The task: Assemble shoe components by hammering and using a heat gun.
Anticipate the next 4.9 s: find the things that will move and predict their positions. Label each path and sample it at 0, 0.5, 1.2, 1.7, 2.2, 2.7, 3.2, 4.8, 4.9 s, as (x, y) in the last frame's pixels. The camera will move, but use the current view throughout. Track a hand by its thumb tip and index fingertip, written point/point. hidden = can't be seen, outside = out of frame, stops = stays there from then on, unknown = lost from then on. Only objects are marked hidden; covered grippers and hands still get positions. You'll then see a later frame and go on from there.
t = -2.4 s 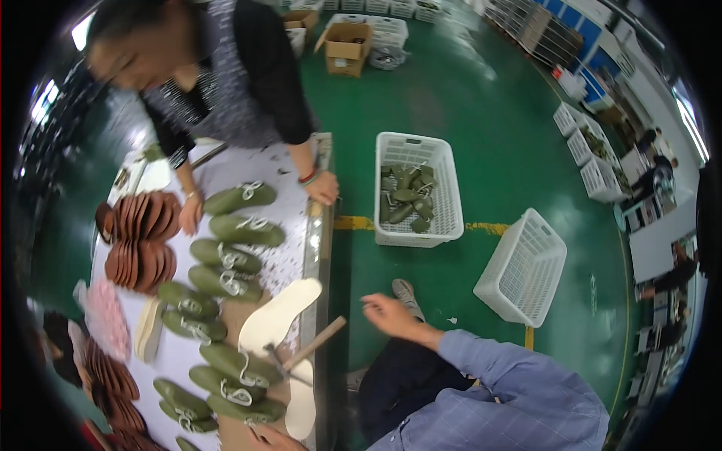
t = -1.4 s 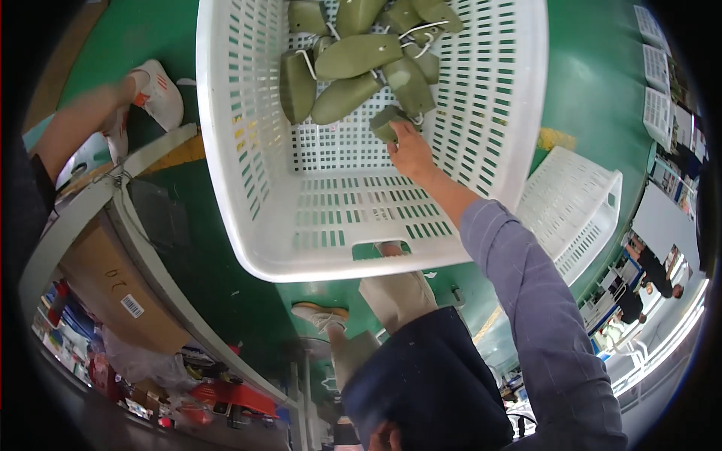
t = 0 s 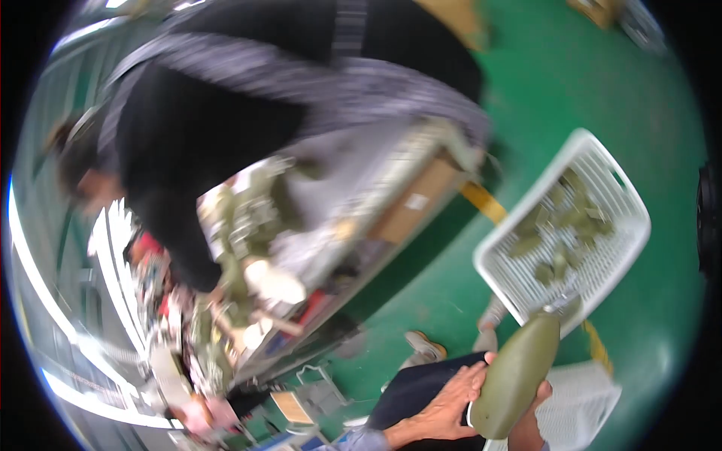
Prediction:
green shoe last with loose white cord: (516, 374) (251, 419) (224, 308) (225, 267) stops
green two-piece shoe last: hidden (241, 423) (143, 382) (136, 350) (186, 326) (197, 328) (186, 322) (218, 329) (219, 329)
left hand: (482, 420)/(487, 370) (311, 439)/(288, 425) (185, 409)/(189, 396) (168, 373)/(180, 349) (196, 338)/(193, 317) (221, 337)/(215, 319) (233, 332)/(222, 318) (250, 327)/(239, 316) (250, 327)/(239, 316)
right hand: (551, 383)/(485, 357) (262, 423)/(253, 410) (240, 334)/(240, 309) (240, 300)/(233, 283) (234, 319)/(243, 320) (229, 320)/(233, 308) (190, 316)/(191, 311) (240, 324)/(243, 322) (242, 324)/(245, 322)

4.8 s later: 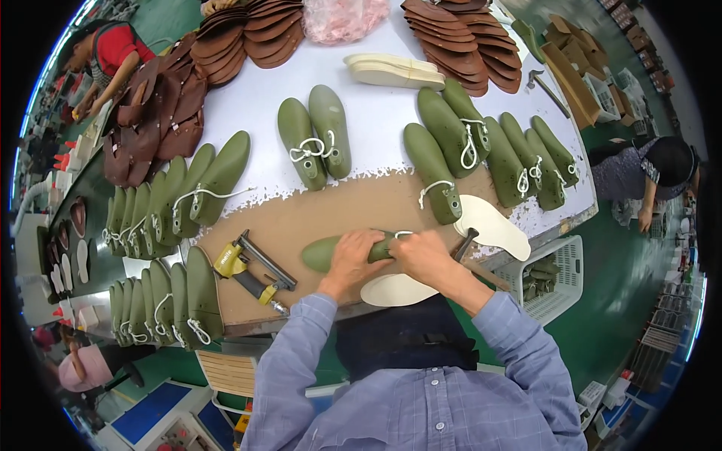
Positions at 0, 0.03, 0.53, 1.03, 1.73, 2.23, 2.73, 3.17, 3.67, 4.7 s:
wooden-handled claw hammer: (467, 255) (467, 255) (467, 255) (467, 255) (467, 261) (447, 242) (462, 238) (448, 252) (561, 259) (578, 212)
green two-piece shoe last: (347, 251) (348, 252) (357, 248) (356, 249) (358, 247) (351, 249) (352, 249) (352, 250) (386, 195) (388, 183)
green shoe last with white loop: (300, 143) (300, 143) (300, 143) (300, 143) (300, 143) (300, 143) (300, 143) (300, 143) (300, 143) (280, 175)
green shoe last with white loop: (329, 131) (329, 131) (329, 131) (329, 131) (329, 131) (329, 131) (329, 131) (329, 131) (329, 131) (314, 174)
left hand: (387, 260)/(381, 238) (388, 260)/(381, 238) (387, 260)/(384, 235) (386, 260)/(379, 235) (384, 256)/(377, 233) (377, 258)/(372, 235) (380, 259)/(373, 236) (372, 266)/(375, 240) (370, 217)/(394, 204) (321, 194)/(301, 168)
right hand: (395, 253)/(399, 251) (393, 254)/(397, 252) (391, 227)/(405, 232) (418, 248)/(414, 244) (479, 277)/(486, 260) (445, 271)/(445, 251) (455, 271)/(463, 247) (451, 275)/(458, 257) (548, 271)/(560, 264) (524, 195)/(537, 183)

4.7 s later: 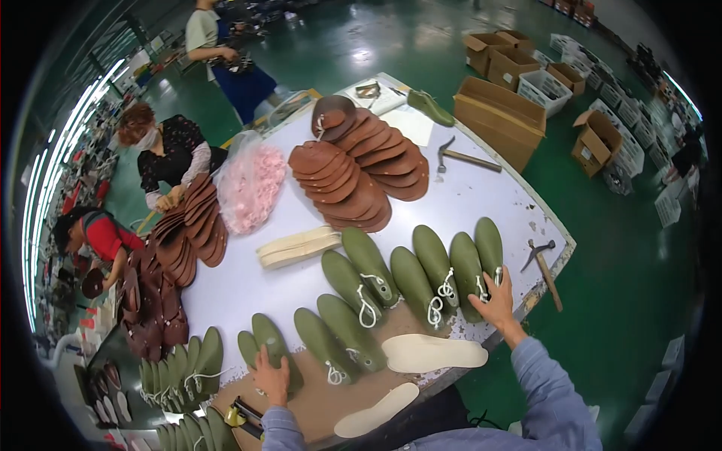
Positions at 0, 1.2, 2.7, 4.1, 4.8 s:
green shoe last with white loop: (252, 353) (277, 380) (301, 422) outside outside
green shoe last with white loop: (275, 347) (286, 374) stops
green shoe last with knotted cord: (490, 250) (489, 277) stops
green shoe last with knotted cord: (467, 274) (462, 288) stops
left hand: (285, 361)/(264, 346) (315, 446)/(302, 446) (293, 445)/(284, 434) outside/(290, 444) outside
right hand: (470, 299)/(484, 275) (361, 391)/(357, 381) (312, 429)/(313, 424) outside outside

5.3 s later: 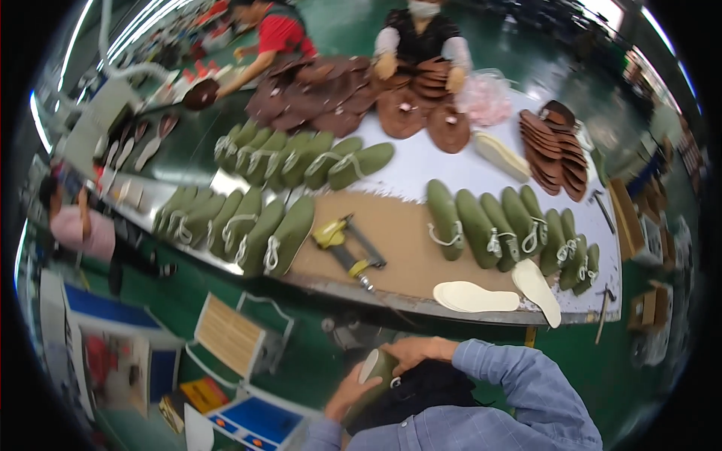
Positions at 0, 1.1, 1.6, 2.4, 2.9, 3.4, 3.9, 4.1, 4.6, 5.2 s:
yellow pneumatic staple gun: (347, 248) (388, 266) (388, 266) (367, 356) (349, 360) (314, 352) (294, 358) (275, 360) (267, 365) (323, 329)
green shoe last with white loop: (372, 381) (314, 372) (298, 349) (295, 344) (293, 346) (295, 346) (299, 345) (308, 345) (313, 342) (304, 340)
white insole: (369, 365) (294, 367) (294, 345) (292, 336) (292, 338) (292, 339) (294, 338) stops
left hand: (379, 378)/(368, 360) (320, 365)/(296, 349) (314, 351)/(299, 324) (322, 348)/(321, 316) (318, 348)/(314, 317) (320, 346)/(317, 317) (299, 353)/(291, 322) (281, 361)/(265, 331) (286, 364)/(267, 335) (299, 354)/(285, 320)
right hand: (391, 371)/(379, 351) (402, 299)/(399, 266) (398, 298)/(397, 265) (364, 380)/(373, 372) (352, 387)/(360, 373) (315, 383)/(340, 356) (301, 385)/(318, 361) (288, 387)/(302, 362) (279, 389)/(294, 363) (328, 349)/(344, 319)

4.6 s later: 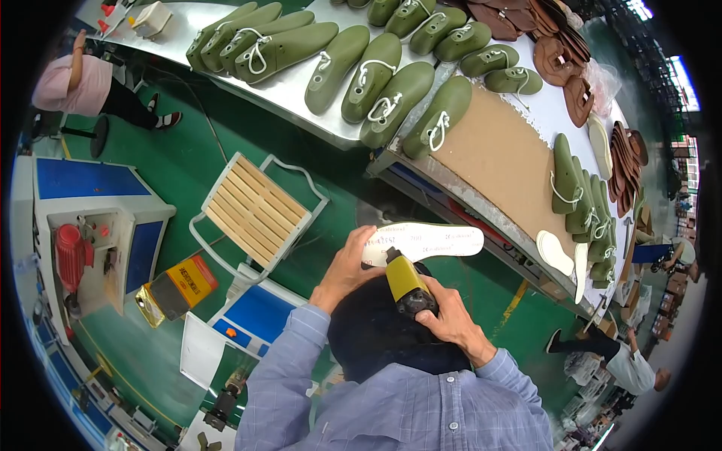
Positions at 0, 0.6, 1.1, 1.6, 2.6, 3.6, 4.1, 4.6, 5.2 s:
yellow pneumatic staple gun: (408, 284) (485, 246) (517, 196) stops
green shoe last with white loop: (420, 246) (407, 240) (463, 129) (478, 116) stops
green shoe last with white loop: (563, 174) (563, 174) (563, 174) (563, 174) (557, 191) (435, 206) (410, 236) (405, 241) (404, 239)
white insole: (420, 241) (416, 235) (476, 150) hidden hidden hidden hidden hidden hidden
white insole: hidden hidden hidden hidden (569, 190) (434, 188) (404, 242) (395, 248) (398, 234)
left hand: (384, 269)/(374, 228) (405, 259)/(413, 215) (490, 150)/(461, 97) (508, 148)/(512, 116) (545, 221)/(534, 183) (425, 169)/(407, 138) (379, 234)/(361, 210) (365, 247)/(348, 221) (436, 259)/(448, 213)
right hand: (411, 316)/(417, 276) (474, 268)/(489, 235) (538, 227)/(547, 214) (563, 299)/(573, 288) (554, 222)/(556, 201) (450, 237)/(463, 196) (445, 256)/(446, 225) (437, 247)/(433, 229) (441, 243)/(443, 215)

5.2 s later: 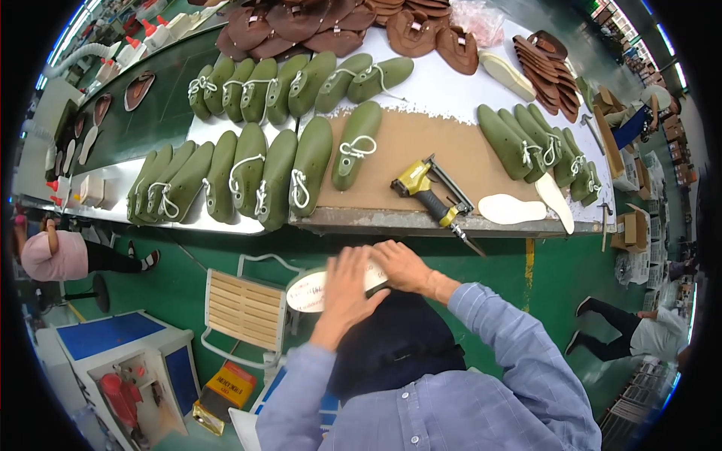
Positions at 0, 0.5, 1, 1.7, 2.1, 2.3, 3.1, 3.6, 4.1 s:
yellow pneumatic staple gun: (430, 193) (428, 184) (456, 255) (412, 286) (374, 305) (351, 313) (383, 261) (455, 173) (477, 160)
green shoe last with white loop: (338, 289) (343, 284) (344, 284) (345, 284) (349, 275) (350, 272) (347, 281) (347, 198) (369, 160)
white insole: (333, 286) (343, 280) (344, 281) (345, 281) (347, 279) (352, 279) (343, 279) (336, 223) hidden
left hand: (377, 290)/(360, 249) (373, 291)/(368, 257) (372, 290)/(369, 256) (376, 289)/(373, 254) (350, 300)/(345, 267) (325, 313)/(314, 280) (360, 288)/(359, 251) (364, 202)/(318, 181) (360, 188)/(341, 170)
right hand: (382, 271)/(366, 249) (421, 216)/(423, 182) (468, 264)/(445, 286) (414, 316)/(417, 290) (382, 335)/(384, 300) (368, 338)/(367, 304) (401, 276)/(409, 242) (459, 209)/(461, 191) (517, 237)/(517, 210)

